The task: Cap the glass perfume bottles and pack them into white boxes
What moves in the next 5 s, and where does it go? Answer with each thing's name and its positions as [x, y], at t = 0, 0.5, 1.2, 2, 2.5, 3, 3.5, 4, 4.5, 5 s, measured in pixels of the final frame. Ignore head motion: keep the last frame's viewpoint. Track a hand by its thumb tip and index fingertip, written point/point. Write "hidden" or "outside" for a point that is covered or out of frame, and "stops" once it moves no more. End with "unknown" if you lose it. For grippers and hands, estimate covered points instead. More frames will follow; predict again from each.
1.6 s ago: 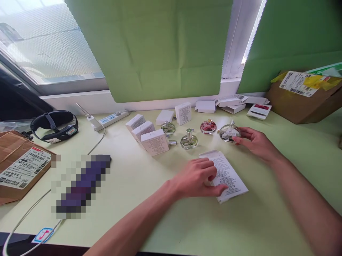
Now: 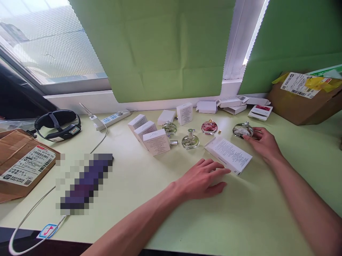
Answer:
white box with printed text: [231, 155] [229, 157] [227, 176] [210, 148] [202, 148] [201, 150] stops
yellowish glass perfume bottle with silver cap: [190, 141] [190, 140] [210, 150] [230, 127] [215, 129] [200, 131] [200, 134] [198, 135] [198, 138] [199, 139]
left hand: [226, 184]/[231, 172] [191, 146]/[184, 133] [208, 152]/[202, 139] [206, 151]/[202, 150] [198, 148]/[192, 137] [198, 150]/[193, 138] [200, 150]/[191, 132] [199, 148]/[193, 133] [198, 146]/[195, 138] [198, 143]/[198, 141]
right hand: [241, 135]/[249, 130] [229, 141]/[232, 140] [214, 151]/[209, 141] [237, 131]/[238, 126] unknown

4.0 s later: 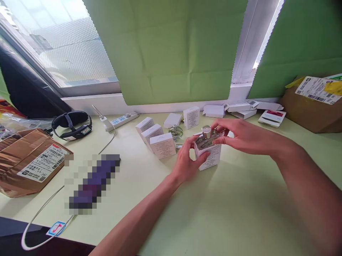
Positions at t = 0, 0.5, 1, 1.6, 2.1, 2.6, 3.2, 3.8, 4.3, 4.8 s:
yellowish glass perfume bottle with silver cap: [207, 141] [206, 143] [207, 144] [208, 146] [209, 148] [208, 147] [208, 146] hidden hidden hidden
left hand: [207, 154]/[201, 137] [207, 151]/[204, 143] [207, 149]/[206, 146] [210, 151]/[210, 150] [210, 154]/[210, 146] [209, 155]/[213, 148] [207, 154]/[204, 146] [205, 152]/[204, 145] [203, 152]/[199, 145] [201, 151]/[208, 147]
right hand: [213, 140]/[210, 136] [212, 147]/[207, 142] [213, 149]/[207, 144] [215, 148]/[209, 152] [224, 137]/[214, 129] [223, 141]/[209, 139] [219, 145]/[207, 143] [218, 141]/[206, 140] [216, 141]/[205, 143] [216, 148]/[205, 144]

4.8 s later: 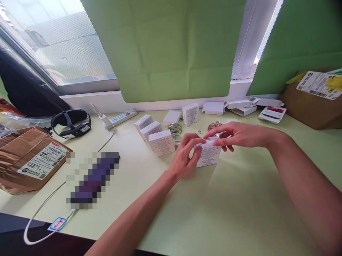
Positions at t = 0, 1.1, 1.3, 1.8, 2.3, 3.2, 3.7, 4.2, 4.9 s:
white box with printed text: [208, 153] [210, 153] [210, 153] [208, 150] [200, 114] [195, 121] stops
white box with white flower picture: [239, 104] [239, 104] [239, 104] [239, 104] [240, 103] [241, 102] [233, 104] [247, 79] [212, 145]
left hand: [200, 147]/[207, 144] [204, 156]/[210, 149] [205, 156]/[210, 150] [202, 151]/[196, 135] [206, 158]/[207, 153] [205, 158]/[207, 154] [205, 159]/[207, 155] [203, 155]/[206, 151] [197, 141]/[195, 138]
right hand: [214, 144]/[203, 141] [212, 144]/[202, 142] [211, 145]/[202, 142] [212, 145]/[206, 142] [202, 107]/[200, 106] [242, 102]/[244, 97] [227, 105]/[227, 102] [255, 70]/[266, 53] [224, 146]/[220, 135]

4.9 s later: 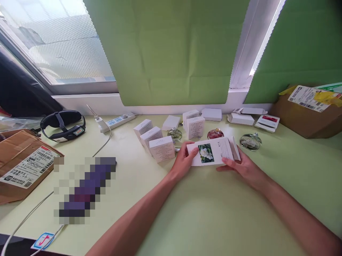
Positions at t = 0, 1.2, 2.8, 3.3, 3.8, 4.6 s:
round glass perfume bottle with white flowers: [250, 142] [250, 142] [250, 142] [252, 141] [240, 143] [221, 164]
white box with white flower picture: [213, 152] [210, 158] [213, 165] [222, 173] [243, 157] [243, 157]
left hand: [199, 147]/[196, 145] [197, 147]/[197, 149] [201, 150]/[198, 146] [215, 171]/[209, 179] [207, 165]/[209, 159] [202, 145]/[206, 143]
right hand: [226, 154]/[221, 142] [228, 158]/[221, 143] [250, 143]/[253, 145] [249, 144]/[254, 140] [242, 144]/[240, 139] [223, 166]/[218, 160]

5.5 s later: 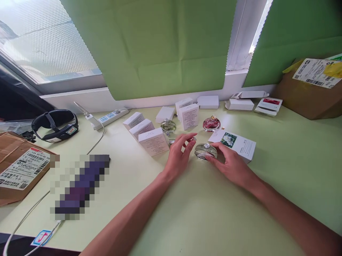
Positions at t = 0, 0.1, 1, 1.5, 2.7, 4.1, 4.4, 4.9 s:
small silver spray nozzle: [194, 139] [198, 139] [203, 145] [203, 146] [203, 143] [202, 146] stops
left hand: [195, 142]/[198, 136] [197, 142]/[200, 137] [204, 148]/[207, 143] [203, 149]/[206, 141] [202, 146]/[203, 138] [200, 149]/[203, 141] stops
right hand: [206, 154]/[207, 148] [206, 155]/[206, 149] [205, 158]/[203, 144] [208, 158]/[201, 144] [211, 154]/[212, 138] [207, 160]/[199, 144] stops

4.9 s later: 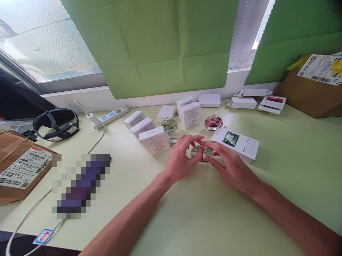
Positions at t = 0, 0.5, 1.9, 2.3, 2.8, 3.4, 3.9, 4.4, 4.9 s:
white box with white flower picture: [238, 144] [238, 144] [238, 144] [238, 144] [238, 144] [238, 144] [238, 144] [238, 144] [231, 142]
silver bottle cap: [174, 141] [174, 141] hidden [182, 139] [187, 140] [193, 146] [195, 149] [193, 151] hidden
left hand: [202, 148]/[206, 140] [207, 158]/[202, 146] [180, 146]/[190, 137] [181, 157]/[192, 136] [189, 143]/[191, 137] [201, 148]/[199, 142] [204, 151]/[202, 142] [203, 153]/[201, 147] [210, 162]/[206, 143]
right hand: [209, 159]/[200, 145] [210, 159]/[200, 145] [232, 139]/[229, 128] [207, 158]/[203, 142] [209, 156]/[207, 138] [207, 162]/[203, 139] [207, 163]/[199, 144] [207, 162]/[197, 148] [223, 152]/[225, 131]

